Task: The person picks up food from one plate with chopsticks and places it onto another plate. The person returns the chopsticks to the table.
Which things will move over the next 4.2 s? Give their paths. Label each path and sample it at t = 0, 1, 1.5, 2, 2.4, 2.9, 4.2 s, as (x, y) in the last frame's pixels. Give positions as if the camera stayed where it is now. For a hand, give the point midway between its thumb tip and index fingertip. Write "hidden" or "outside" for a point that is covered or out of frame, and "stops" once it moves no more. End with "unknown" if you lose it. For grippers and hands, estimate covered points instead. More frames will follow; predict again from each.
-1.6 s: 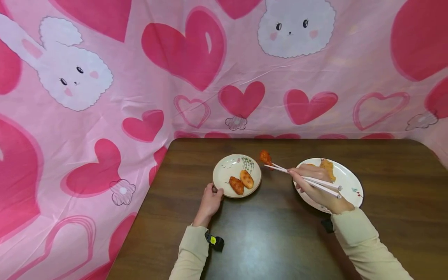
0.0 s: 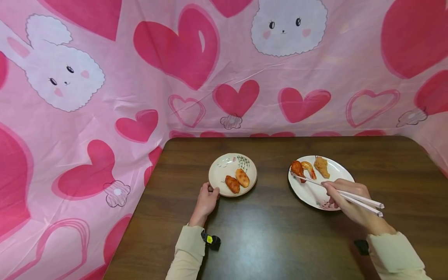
pair of white chopsticks: (339, 193) (343, 200) (342, 200) (342, 197) (344, 195) (342, 200) (310, 217)
reddish chicken drumstick: (298, 170) (299, 177) stops
right hand: (328, 193) (329, 199) (329, 199) (328, 192) (330, 188) (329, 194) (297, 207)

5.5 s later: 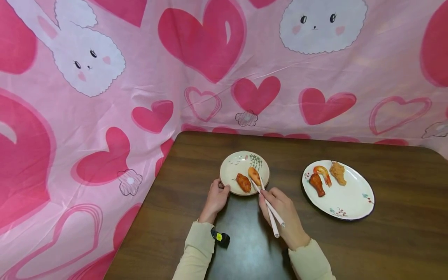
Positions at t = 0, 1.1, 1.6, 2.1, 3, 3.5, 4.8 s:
pair of white chopsticks: (267, 202) (286, 183) (283, 176) (288, 173) (290, 181) (291, 182) (292, 186)
golden chicken wing: (254, 176) (257, 169) (258, 168) (257, 168) (257, 171) stops
right hand: (261, 197) (279, 178) (277, 174) (284, 174) (283, 179) (283, 180) (287, 184)

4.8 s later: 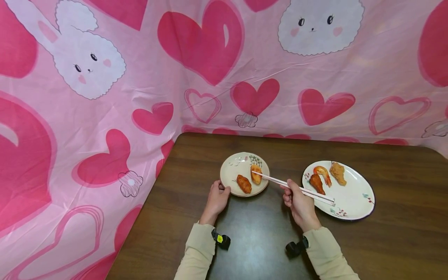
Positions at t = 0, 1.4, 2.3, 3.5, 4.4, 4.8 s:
pair of white chopsticks: (292, 187) (314, 191) (360, 203) (397, 232) stops
golden chicken wing: (256, 174) (271, 169) (311, 172) (341, 193) (339, 198) (338, 197)
right hand: (287, 184) (307, 185) (353, 195) (387, 224) (379, 221) (381, 223)

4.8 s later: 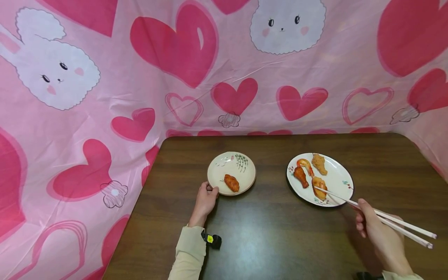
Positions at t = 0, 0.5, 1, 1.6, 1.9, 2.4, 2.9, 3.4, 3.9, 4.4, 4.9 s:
pair of white chopsticks: (372, 212) (378, 213) (386, 215) (325, 199) (297, 192) (278, 183) (281, 180) (277, 177) (269, 176) (260, 173) (249, 173)
right hand: (359, 208) (365, 209) (373, 208) (313, 198) (286, 193) (268, 183) (271, 174) (273, 170) (267, 169) (255, 163) (236, 166)

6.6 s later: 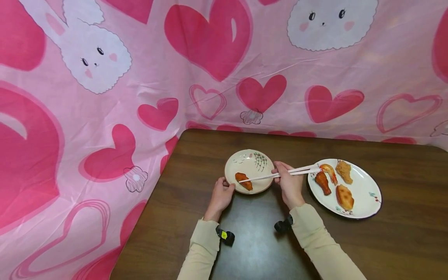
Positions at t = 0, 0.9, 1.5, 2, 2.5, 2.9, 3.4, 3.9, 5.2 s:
pair of white chopsticks: (279, 174) (283, 182) (284, 182) (285, 183) (288, 184) (294, 183) (300, 183) (306, 183) (336, 187)
reddish-brown chicken wing: (244, 181) (245, 181) (245, 180) (246, 178) (248, 176) (252, 173) (258, 171) (264, 170) (289, 167)
right hand: (277, 162) (283, 172) (284, 173) (285, 174) (289, 174) (294, 172) (302, 172) (308, 172) (339, 174)

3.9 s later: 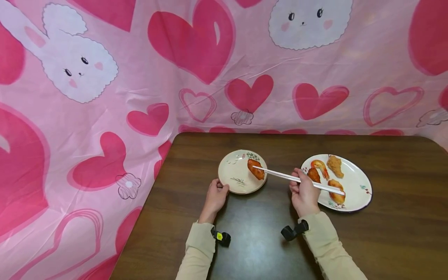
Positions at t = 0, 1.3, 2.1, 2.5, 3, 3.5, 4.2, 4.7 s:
pair of white chopsticks: (298, 180) (326, 182) (352, 189) (362, 193) (377, 200) (395, 210) (419, 220) (420, 221)
reddish-brown chicken wing: (256, 170) (281, 165) (303, 167) (312, 168) (326, 171) (341, 177) (358, 182) (360, 185)
right hand: (299, 169) (328, 170) (355, 178) (367, 181) (383, 189) (402, 199) (425, 208) (428, 211)

